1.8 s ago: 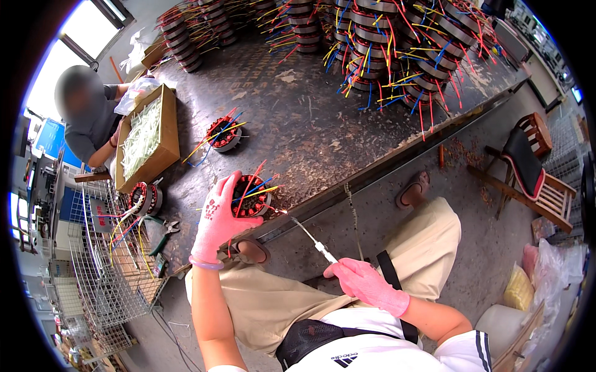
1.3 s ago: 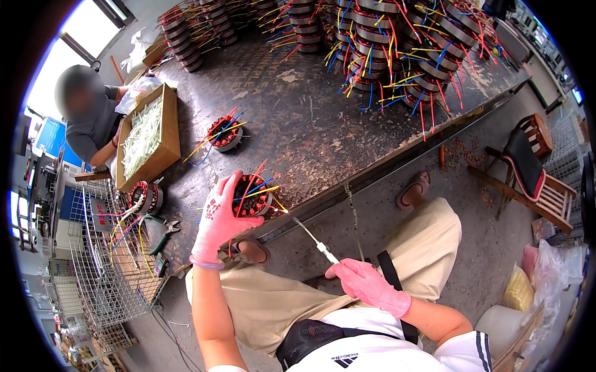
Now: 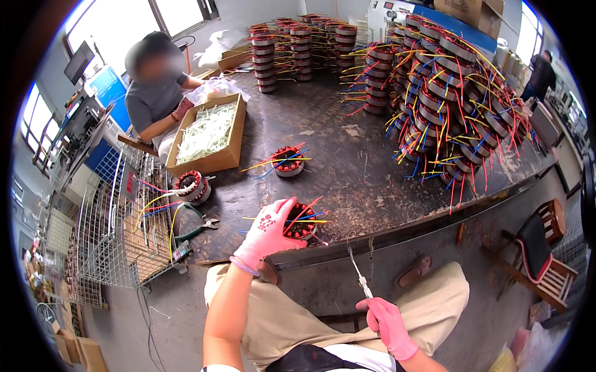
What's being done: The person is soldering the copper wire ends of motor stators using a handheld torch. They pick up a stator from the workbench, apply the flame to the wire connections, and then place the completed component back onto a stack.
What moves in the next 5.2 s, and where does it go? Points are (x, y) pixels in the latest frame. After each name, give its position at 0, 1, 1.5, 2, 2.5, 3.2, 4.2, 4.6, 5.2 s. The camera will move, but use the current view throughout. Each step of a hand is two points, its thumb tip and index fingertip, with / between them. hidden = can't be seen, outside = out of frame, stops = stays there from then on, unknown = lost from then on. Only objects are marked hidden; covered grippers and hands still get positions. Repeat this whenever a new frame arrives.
motor stator with red coils and colored wires: (296, 222) (287, 210) (288, 212) (295, 226) stops
handheld soldering torch: (363, 284) (389, 274) (389, 274) (385, 280) (378, 280) (378, 280) (375, 277) stops
left hand: (301, 244)/(295, 198) (299, 237)/(275, 181) (299, 237)/(282, 183) (299, 249)/(295, 203) stops
right hand: (372, 299)/(358, 307) (396, 290)/(381, 302) (396, 289)/(380, 301) (393, 297)/(378, 306) (386, 296)/(372, 307) (385, 295)/(372, 306) (383, 293)/(369, 303) stops

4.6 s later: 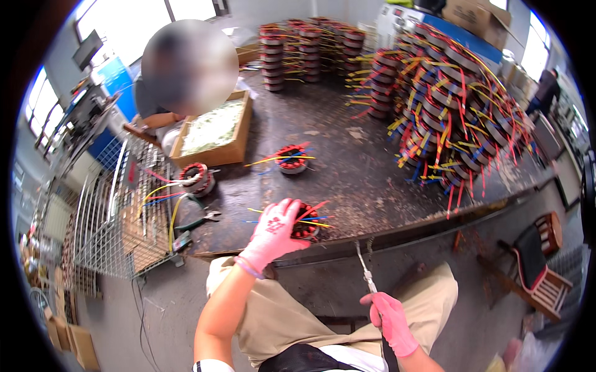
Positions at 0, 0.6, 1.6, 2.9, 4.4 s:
handheld soldering torch: (369, 278) (369, 275) (363, 268) (353, 281) (348, 279)
right hand: (376, 295)/(362, 302) (375, 293)/(364, 299) (370, 285)/(359, 291) (359, 297)/(347, 303) (355, 294)/(341, 302)

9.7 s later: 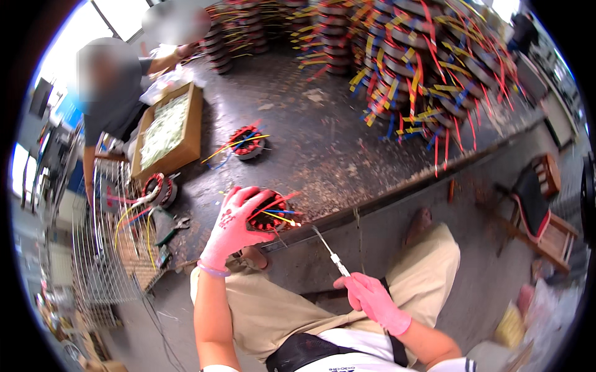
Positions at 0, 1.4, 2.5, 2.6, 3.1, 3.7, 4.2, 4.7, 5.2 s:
handheld soldering torch: (337, 261) (355, 254) (354, 255) (355, 256) (349, 258) (345, 260) (340, 264) (335, 261) (334, 260)
left hand: (269, 238)/(269, 192) (281, 238)/(296, 207) (280, 233)/(292, 209) (279, 234)/(287, 201) (276, 235)/(275, 188) (277, 237)/(275, 188) (268, 240)/(270, 194) (269, 237)/(267, 190) (259, 237)/(260, 191)
right hand: (347, 277)/(336, 286) (365, 271)/(354, 279) (363, 273)/(353, 279) (364, 275)/(352, 278) (359, 276)/(347, 279) (356, 277)/(345, 282) (349, 285)/(337, 289) (346, 281)/(334, 284) (342, 281)/(333, 287)

